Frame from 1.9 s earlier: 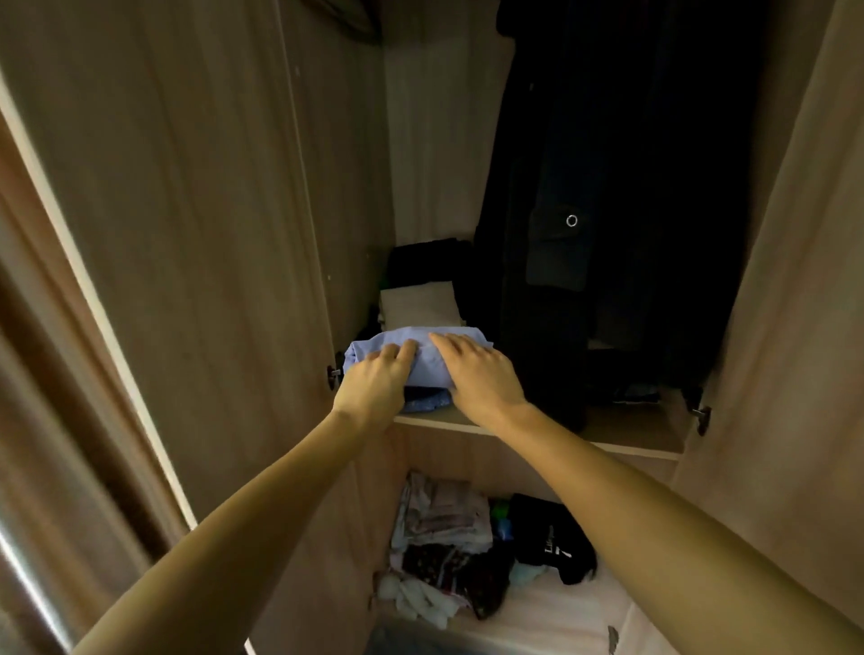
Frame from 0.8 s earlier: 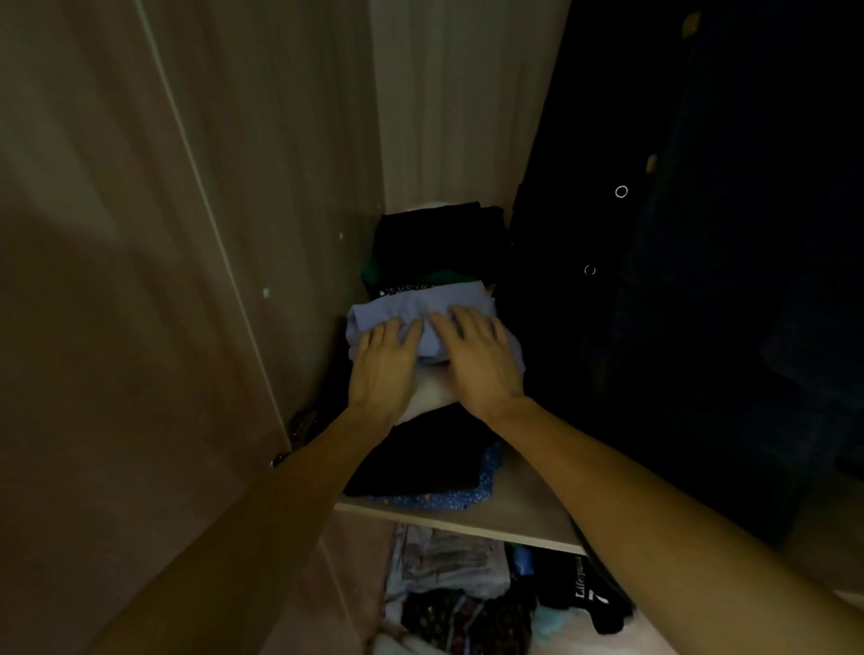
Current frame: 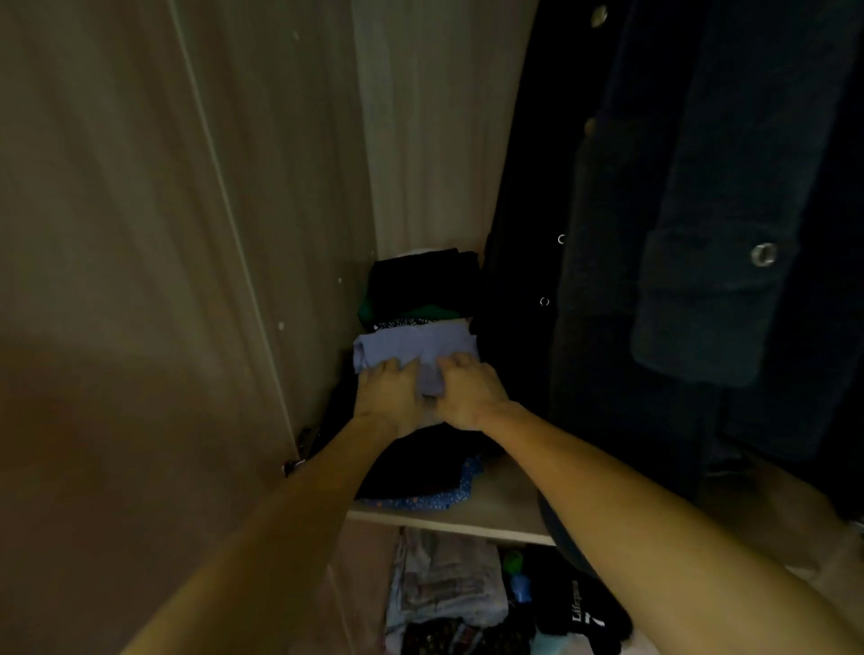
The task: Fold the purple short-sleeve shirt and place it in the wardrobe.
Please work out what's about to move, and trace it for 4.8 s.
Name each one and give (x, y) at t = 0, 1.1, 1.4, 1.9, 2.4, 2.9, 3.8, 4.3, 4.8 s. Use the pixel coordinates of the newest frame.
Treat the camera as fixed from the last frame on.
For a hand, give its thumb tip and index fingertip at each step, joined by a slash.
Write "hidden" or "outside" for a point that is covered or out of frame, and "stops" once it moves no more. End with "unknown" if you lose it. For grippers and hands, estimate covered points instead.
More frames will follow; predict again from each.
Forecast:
purple short-sleeve shirt: (419, 352) (287, 510) (287, 510) (287, 510) hidden hidden hidden hidden hidden
light wooden wardrobe door: (121, 324) (121, 324) (253, 359) (338, 368) (395, 302) (379, 246) (495, 497) stops
left hand: (429, 386)/(418, 359) outside outside outside outside/(484, 517) (563, 501)/(562, 381) (725, 565)/(685, 469) unknown
right hand: (429, 396)/(437, 367) outside outside outside outside/(522, 609) (627, 510)/(624, 459) (838, 629)/(828, 567) unknown

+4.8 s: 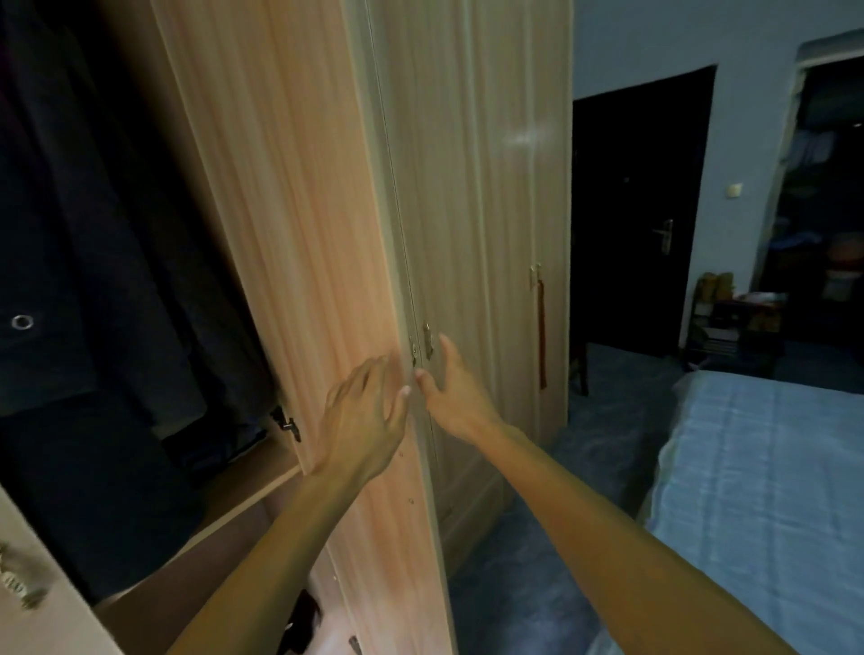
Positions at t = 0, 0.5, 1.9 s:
light wooden wardrobe door: (331, 277) (319, 281) (152, 337)
left hand: (405, 386)/(388, 359) (313, 365)/(288, 347) outside
right hand: (417, 368)/(440, 331) (355, 360)/(381, 360) (7, 449)/outside

